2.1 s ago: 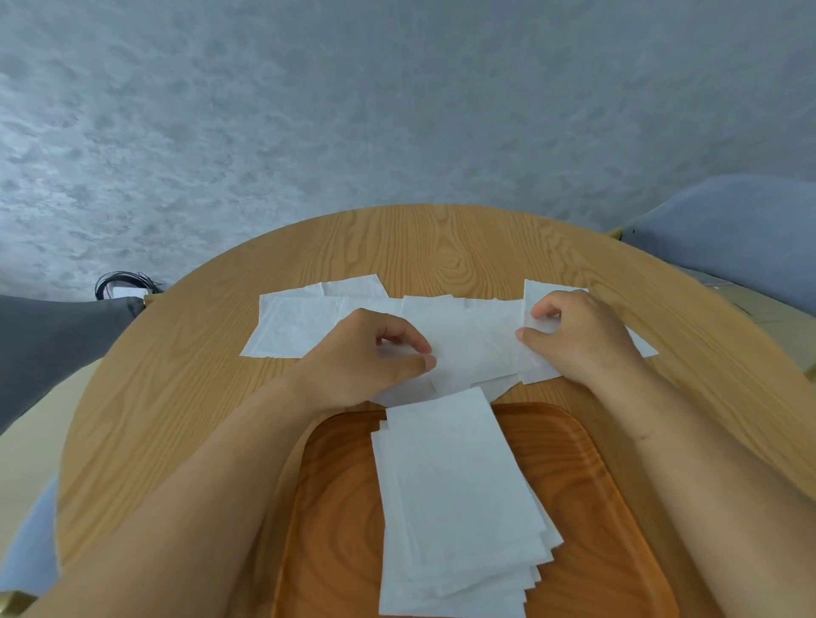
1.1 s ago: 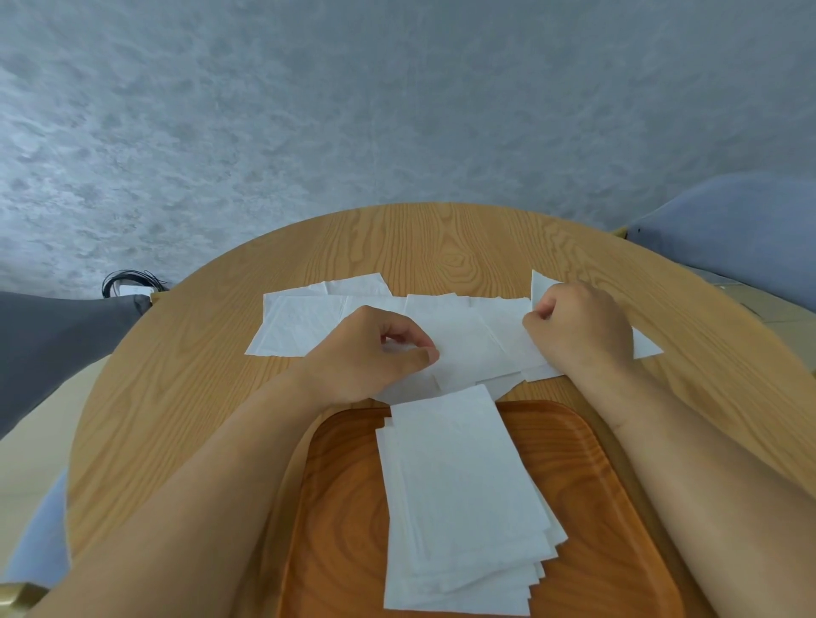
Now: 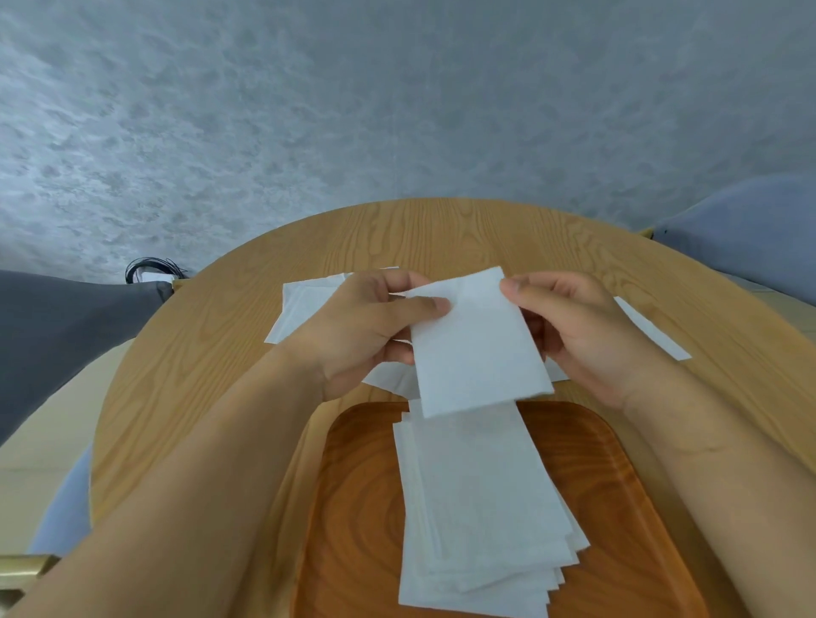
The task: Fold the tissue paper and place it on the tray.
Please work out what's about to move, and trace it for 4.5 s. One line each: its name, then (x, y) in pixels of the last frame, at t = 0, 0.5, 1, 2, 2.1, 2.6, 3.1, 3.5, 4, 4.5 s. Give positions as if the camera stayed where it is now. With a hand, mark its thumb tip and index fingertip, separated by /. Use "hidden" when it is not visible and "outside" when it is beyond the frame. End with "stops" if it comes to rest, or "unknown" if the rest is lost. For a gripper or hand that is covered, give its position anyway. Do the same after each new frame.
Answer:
white tissue paper: (477, 342) (489, 419) (488, 461) (488, 468) stops
white tissue paper: (395, 377) (395, 377) (395, 377) (395, 377) (395, 377) (456, 331) (461, 332) (462, 333) (525, 309) (509, 352)
left hand: (441, 309)/(447, 308) (458, 368)/(464, 368) (466, 383)/(460, 389) (451, 351)/(450, 344) (450, 350)/(449, 344) (433, 341)/(421, 328) (435, 343)/(422, 328) (439, 343)/(427, 328) (447, 299)/(446, 300) (443, 269)/(454, 298)
right hand: (498, 283)/(489, 315) (496, 339)/(509, 355) (493, 376)/(521, 387) (537, 343)/(534, 347) (541, 339)/(536, 342) (500, 367)/(507, 332) (518, 340)/(520, 345) (531, 323)/(526, 335) (560, 272)/(532, 269) (527, 306)/(542, 325)

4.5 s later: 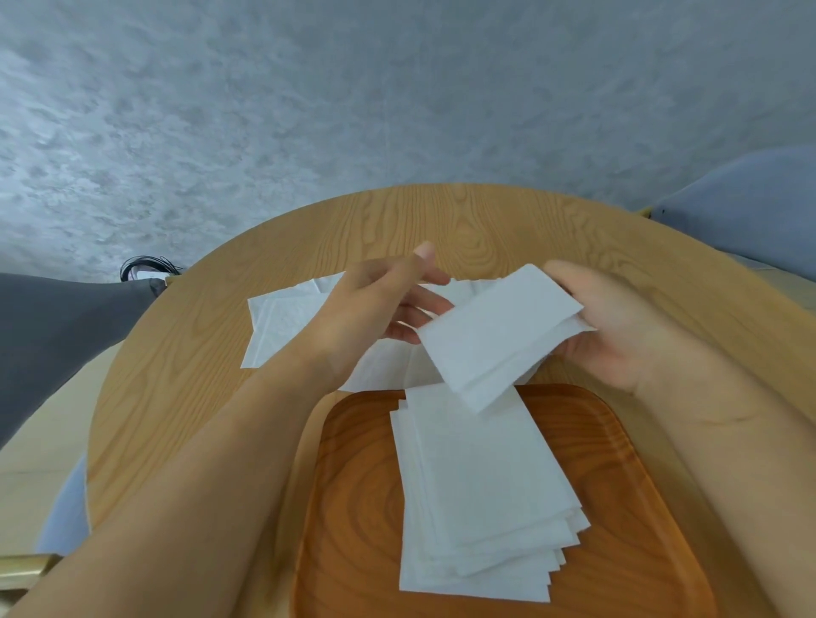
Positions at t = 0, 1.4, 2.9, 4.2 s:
white tissue paper: (504, 334) (474, 292) (484, 447) (486, 457)
left hand: (435, 253)/(448, 283) (431, 282)/(434, 291) (450, 377)/(440, 382) (446, 337)/(450, 337)
right hand: (522, 288)/(537, 307) (520, 256)/(522, 252) (490, 367)/(509, 377) (509, 358)/(521, 353)

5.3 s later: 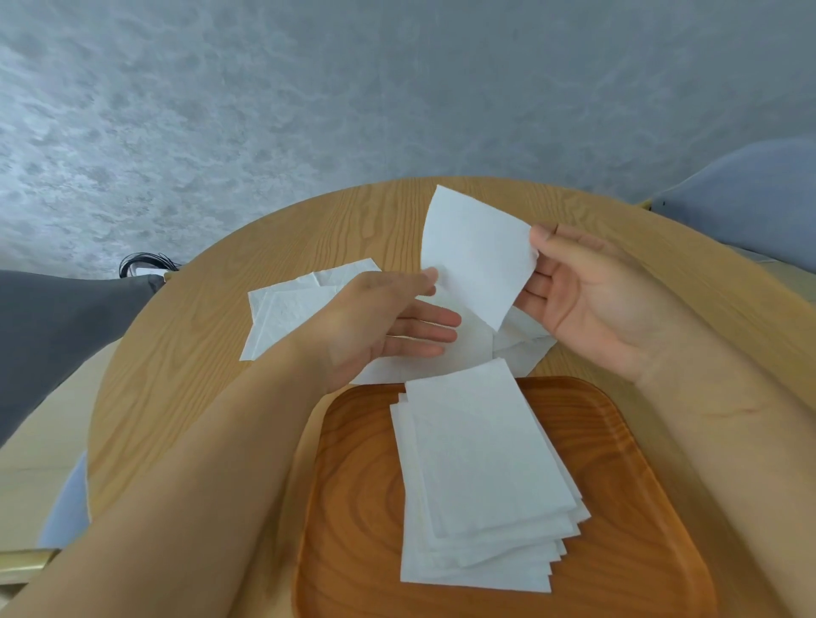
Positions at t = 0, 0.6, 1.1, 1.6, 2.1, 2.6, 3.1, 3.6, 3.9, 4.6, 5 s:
white tissue paper: (476, 254) (451, 270) (429, 289) (467, 272) (469, 329) (492, 415) (488, 435) stops
white tissue paper: (446, 354) (446, 354) (446, 354) (446, 354) (446, 354) (446, 354) (446, 354) (446, 354) (446, 354) (440, 327) (440, 332)
left hand: (437, 276)/(443, 297) (411, 260)/(417, 271) (416, 258)/(422, 273) (415, 254)/(410, 246) (430, 283)/(431, 287) (447, 353)/(449, 355) (444, 369)/(448, 366) (420, 323)/(420, 304) (429, 338)/(420, 297) (436, 341)/(423, 296) (437, 343)/(422, 325)
right hand: (526, 233)/(505, 232) (506, 275)/(510, 266) (479, 278)/(480, 272) (502, 266)/(496, 261) (492, 271)/(487, 291) (494, 347)/(536, 359) (495, 360)/(527, 374) (493, 319)/(498, 311) (480, 332)/(490, 302) (479, 324)/(485, 306) (470, 316)/(477, 308)

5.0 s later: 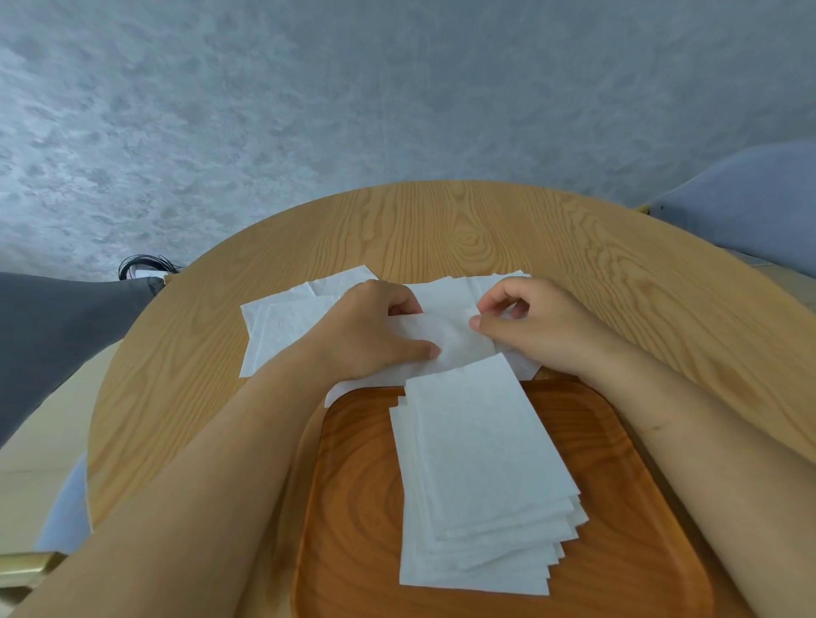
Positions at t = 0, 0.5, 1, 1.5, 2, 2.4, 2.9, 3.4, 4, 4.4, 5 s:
white tissue paper: (440, 336) (443, 295) (439, 301) (448, 284) (453, 300) (471, 378) (489, 433) (491, 448) stops
white tissue paper: hidden hidden hidden hidden hidden hidden (464, 312) (464, 312) (460, 317) (456, 279) (476, 297)
left hand: (437, 346)/(422, 328) (428, 288)/(411, 271) (413, 279)/(424, 278) (397, 240)/(427, 262) (418, 274)/(426, 277) (452, 325)/(460, 323) (463, 348)/(458, 356) (436, 333)/(427, 306) (420, 317)/(434, 317) (421, 265)/(403, 253) (442, 260)/(432, 264)
right hand: (470, 319)/(477, 312) (498, 276)/(487, 278) (496, 252)/(480, 269) (488, 270)/(470, 267) (497, 255)/(484, 232) (487, 323)/(483, 317) (489, 347)/(494, 350) (490, 326)/(495, 308) (495, 321)/(488, 310) (496, 282)/(496, 304) (502, 258)/(487, 258)

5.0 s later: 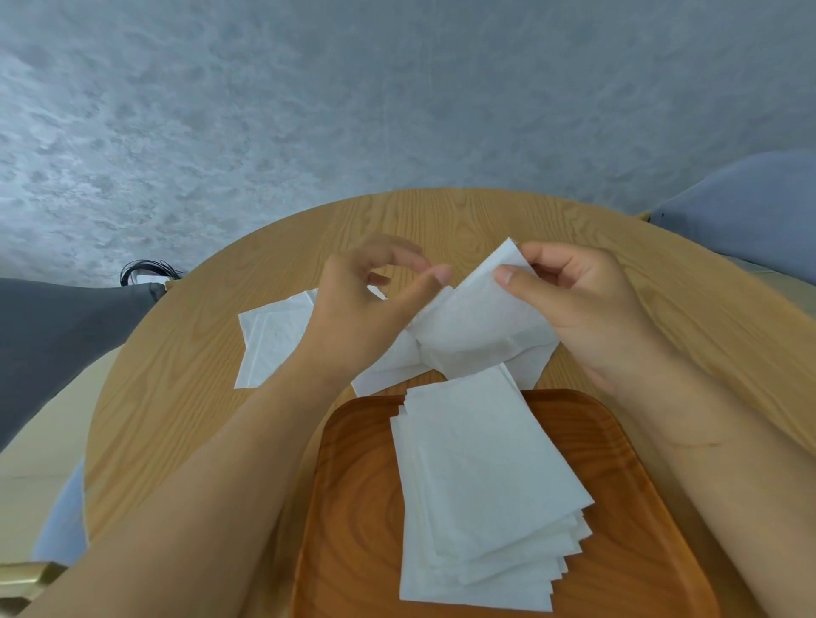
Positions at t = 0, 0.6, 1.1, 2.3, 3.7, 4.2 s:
white tissue paper: (478, 307) (458, 306) (469, 288) (489, 451) stops
white tissue paper: (472, 359) (472, 359) (472, 359) (472, 359) (474, 315) (451, 273)
left hand: (443, 269)/(433, 272) (431, 284)/(433, 291) (408, 267)/(417, 275) (455, 380)/(447, 381) (431, 320)/(430, 316) (423, 276)/(436, 284)
right hand: (504, 267)/(488, 267) (492, 282)/(495, 249) (518, 260)/(514, 250) (471, 341)/(473, 344) (514, 288)/(510, 301) (492, 268)/(490, 281)

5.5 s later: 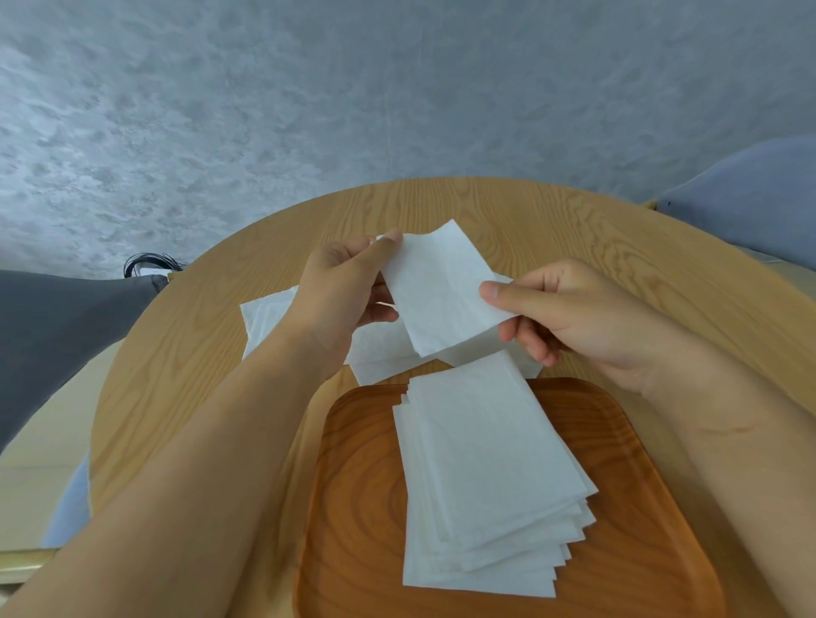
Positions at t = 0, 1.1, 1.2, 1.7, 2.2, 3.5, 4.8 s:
white tissue paper: (444, 288) (491, 428) stops
white tissue paper: (522, 357) (522, 357) (522, 357) (504, 322) (490, 269) (449, 260) (461, 266)
left hand: (395, 238)/(408, 263) (458, 328)/(455, 335) (443, 314)/(443, 317) (438, 324)/(437, 314) (431, 267)/(432, 265) (377, 224)/(412, 240) (415, 258)/(436, 264)
right hand: (478, 285)/(499, 341) (499, 305)/(518, 338) (507, 305)/(522, 315) (516, 320)/(518, 324) (529, 246)/(506, 269) (515, 258)/(500, 266) (532, 217)/(498, 258)

